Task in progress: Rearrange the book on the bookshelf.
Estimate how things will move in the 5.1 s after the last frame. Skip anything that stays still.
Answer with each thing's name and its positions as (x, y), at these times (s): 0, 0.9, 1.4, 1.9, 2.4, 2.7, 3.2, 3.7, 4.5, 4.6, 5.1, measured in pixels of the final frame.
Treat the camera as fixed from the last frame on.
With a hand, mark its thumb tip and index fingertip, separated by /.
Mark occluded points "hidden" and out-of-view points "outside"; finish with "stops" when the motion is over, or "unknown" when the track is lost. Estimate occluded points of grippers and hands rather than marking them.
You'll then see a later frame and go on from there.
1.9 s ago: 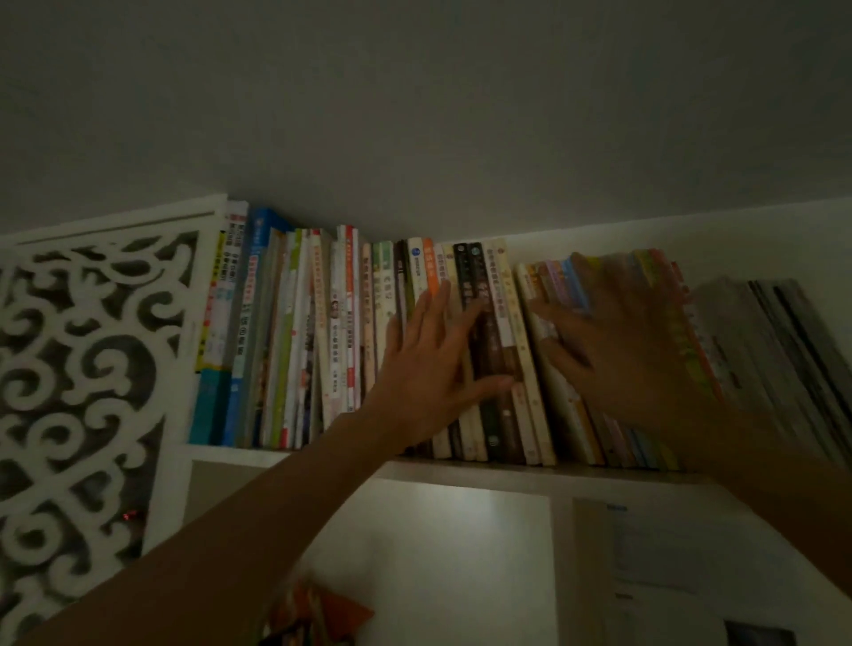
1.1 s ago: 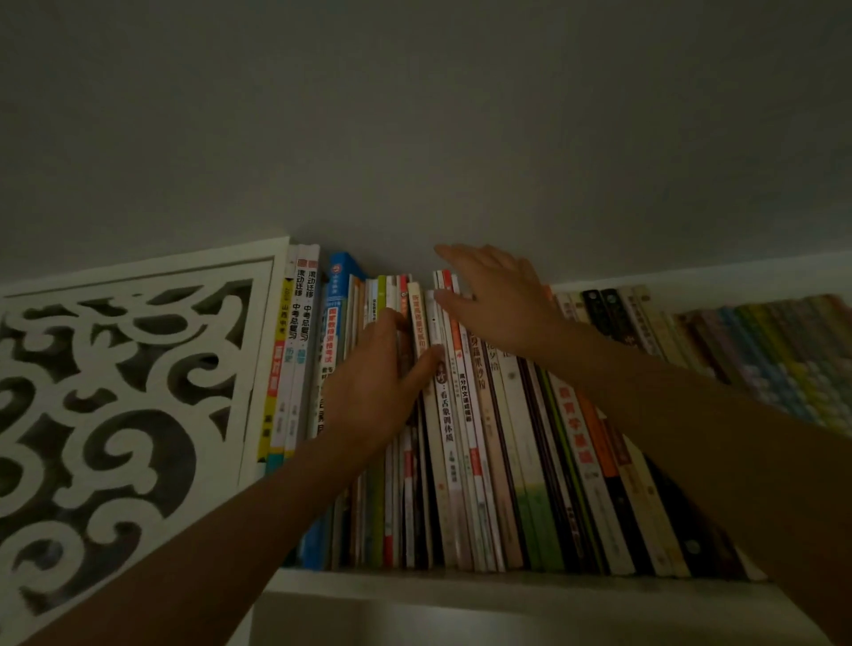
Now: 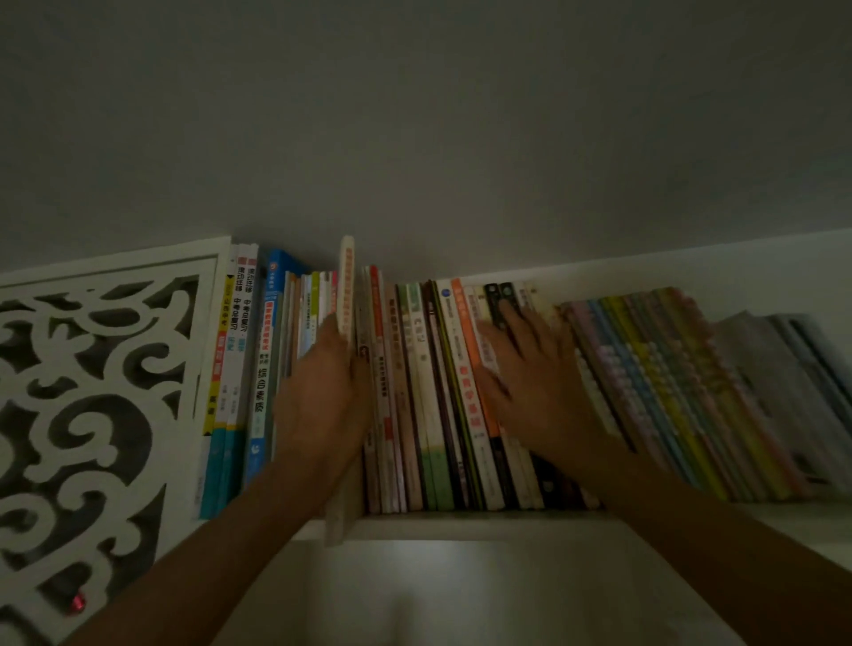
cream book with red title: (343, 384) (416, 393) (442, 379) (467, 384) (515, 363) (507, 363) (463, 360) (467, 360) (473, 390) (476, 392) (464, 400)
left hand: (357, 345)/(363, 335) (379, 329)/(375, 285) (405, 314)/(415, 272) (431, 323)/(439, 286) (493, 303)/(513, 278) (469, 291)/(493, 283) (440, 289)/(459, 262) (409, 293)/(436, 277) (489, 352)/(439, 303) (512, 408)/(453, 318) (488, 433)/(446, 330)
right hand: (476, 361)/(480, 320) (462, 384)/(451, 340) (478, 391)/(464, 344) (493, 390)/(481, 340) (500, 389)/(502, 331) (506, 385)/(506, 333) (506, 390)/(507, 335) (503, 383)/(507, 332) (505, 387)/(504, 339) (502, 389)/(503, 337) (493, 381)/(478, 336)

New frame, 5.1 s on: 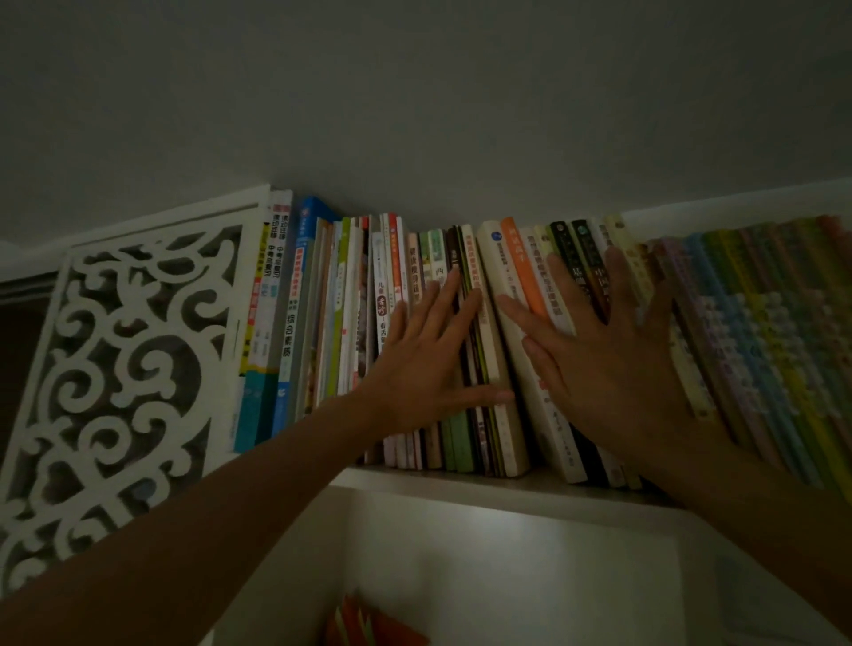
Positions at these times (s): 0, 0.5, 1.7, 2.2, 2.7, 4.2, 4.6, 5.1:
white book with tongue picture on cover: (382, 326) (382, 326) (370, 328) (346, 322) (340, 280) (500, 349) (497, 363) (497, 363)
left hand: (516, 394)/(477, 277) (368, 264)/(371, 212) (391, 317)/(377, 292) (375, 304)/(341, 259) (351, 264)/(310, 166) (531, 399)/(476, 264) (532, 403)/(485, 277) (403, 316)/(382, 275)
right hand: (527, 336)/(515, 286) (414, 226)/(410, 182) (513, 283)/(513, 238) (505, 352)/(497, 306) (523, 352)/(519, 306) (550, 344)/(543, 290) (542, 347)/(535, 294) (467, 282)/(464, 278)

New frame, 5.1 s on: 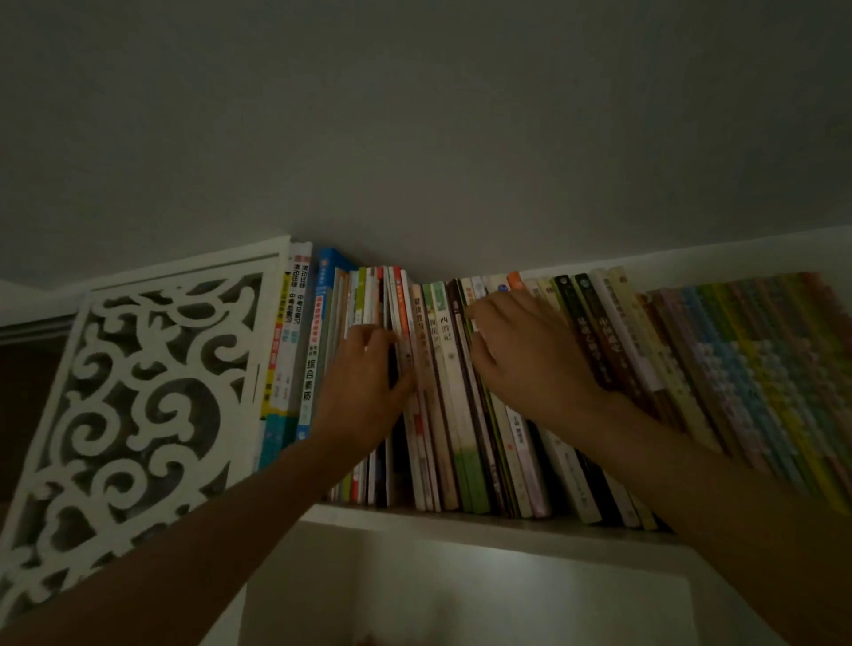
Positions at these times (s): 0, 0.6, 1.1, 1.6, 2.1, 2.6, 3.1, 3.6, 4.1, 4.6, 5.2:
thin dark animal picture booklet: (389, 406) (389, 406) (389, 406) (389, 406) (389, 406) (381, 385) (352, 347) (344, 344) (419, 374) (456, 381) (471, 384)
left hand: (419, 362)/(399, 323) (374, 389)/(372, 355) (374, 410)/(374, 364) (366, 406)/(373, 375) (371, 306)/(383, 258) (393, 332)/(368, 290) (342, 324)/(349, 325) (301, 298)/(318, 269) (393, 331)/(409, 290) (465, 354)/(427, 304) (490, 409)/(460, 322)
right hand: (481, 332)/(476, 326) (374, 377)/(397, 345) (374, 303)/(385, 255) (373, 299)/(388, 264) (390, 295)/(390, 262) (440, 287)/(433, 241) (459, 386)/(487, 326) (483, 396)/(484, 351) (487, 382)/(486, 350) (491, 383)/(484, 345) (492, 377)/(484, 331)

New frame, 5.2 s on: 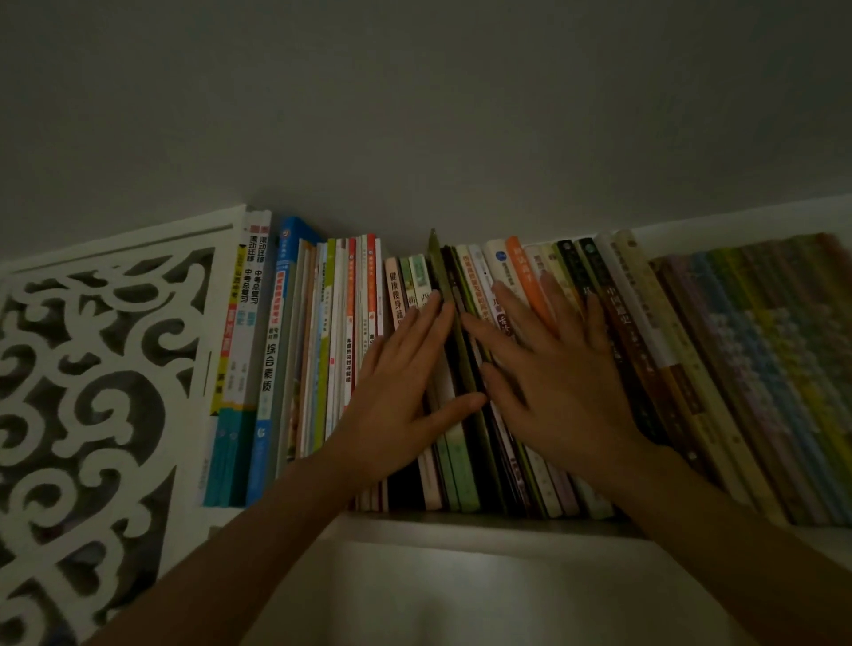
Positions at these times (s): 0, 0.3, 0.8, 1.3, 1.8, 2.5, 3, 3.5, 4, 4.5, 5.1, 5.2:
dark brown book with white spine: (252, 324) (252, 324) (252, 324) (252, 324) (252, 324) (252, 324) (252, 324) (252, 324) (252, 324) (295, 377) (247, 363) (255, 363)
left hand: (483, 393)/(446, 295) (475, 393)/(437, 291) (470, 389)/(429, 287) (473, 410)/(444, 318) (396, 276)/(423, 234) (453, 406)/(431, 341) (343, 444)/(303, 355) (285, 394)/(276, 342) (254, 385)/(279, 358) (290, 254)/(294, 227) (289, 303)/(256, 249) (281, 310)/(262, 275)
right hand: (483, 357)/(472, 307) (483, 359)/(475, 309) (484, 359)/(474, 312) (490, 335)/(477, 297) (447, 319)/(466, 245) (445, 371)/(446, 319) (391, 392)/(414, 346) (291, 323)/(321, 264) (263, 273)/(289, 208) (279, 276)/(297, 205) (282, 298)/(309, 228) (294, 347)/(315, 275)

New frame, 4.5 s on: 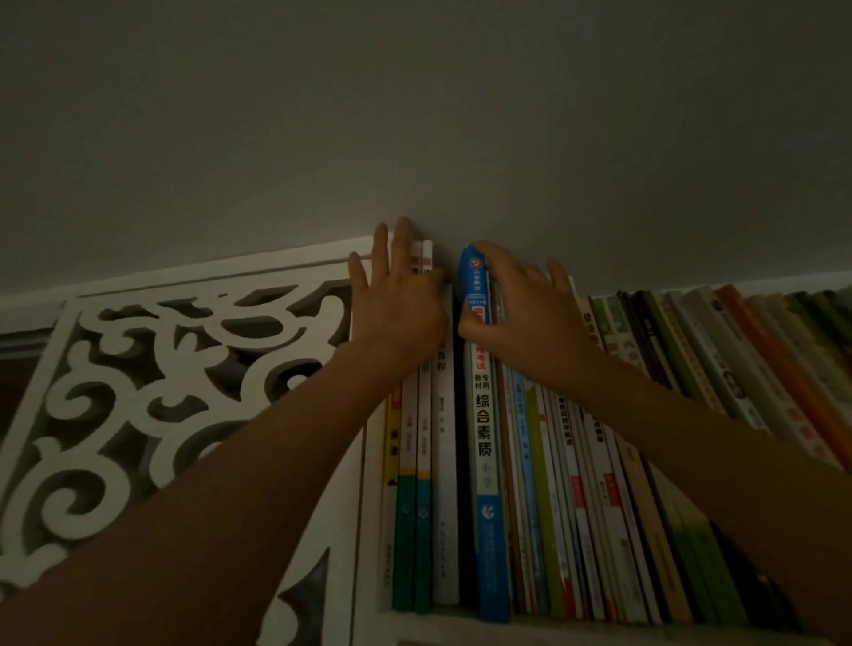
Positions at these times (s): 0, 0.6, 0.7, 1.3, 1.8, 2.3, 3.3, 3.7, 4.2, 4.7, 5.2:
dark brown book with white spine: (445, 433) (445, 421) (445, 420) (433, 424) (472, 421) (568, 351) (542, 434) (546, 428) (489, 407) (501, 420) (480, 434)
left hand: (449, 289)/(443, 260) (509, 350)/(438, 283) (495, 357)/(428, 313) (458, 344)/(404, 280) (463, 445)/(412, 337) (532, 404)/(434, 248) (504, 470)/(426, 372) (517, 445)/(457, 357) (509, 427)/(439, 365) (496, 411)/(463, 342) (477, 425)/(456, 355)
right hand: (462, 315)/(469, 236) (488, 342)/(503, 262) (507, 403)/(519, 316) (504, 443)/(479, 391) (515, 468)/(486, 433) (512, 486)/(498, 469) (549, 485)/(534, 442) (555, 487)/(541, 444) (573, 475)/(529, 445) (546, 425)/(526, 365) (467, 283)/(469, 237)

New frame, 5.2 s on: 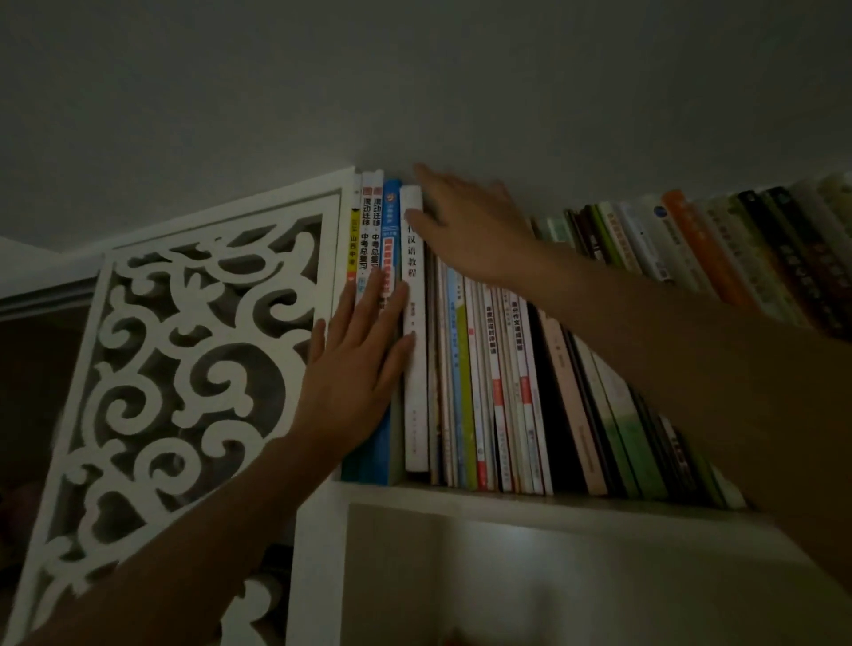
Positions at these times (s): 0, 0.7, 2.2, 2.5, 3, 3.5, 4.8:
tan booklet with house illustration: (434, 340) (434, 340) (434, 340) (434, 340) (434, 340) (434, 339) (425, 301)
left hand: (412, 337)/(397, 277) (370, 370)/(353, 314) (404, 208)/(422, 189) (402, 212)/(424, 191) (423, 220)/(444, 175) (403, 201)/(432, 180) (421, 256)/(362, 164)
right hand: (409, 210)/(419, 164) (378, 354)/(390, 289) (450, 216)/(446, 218) (455, 208)/(451, 215) (473, 214)/(450, 203) (476, 218)/(460, 213) (529, 358)/(532, 312)

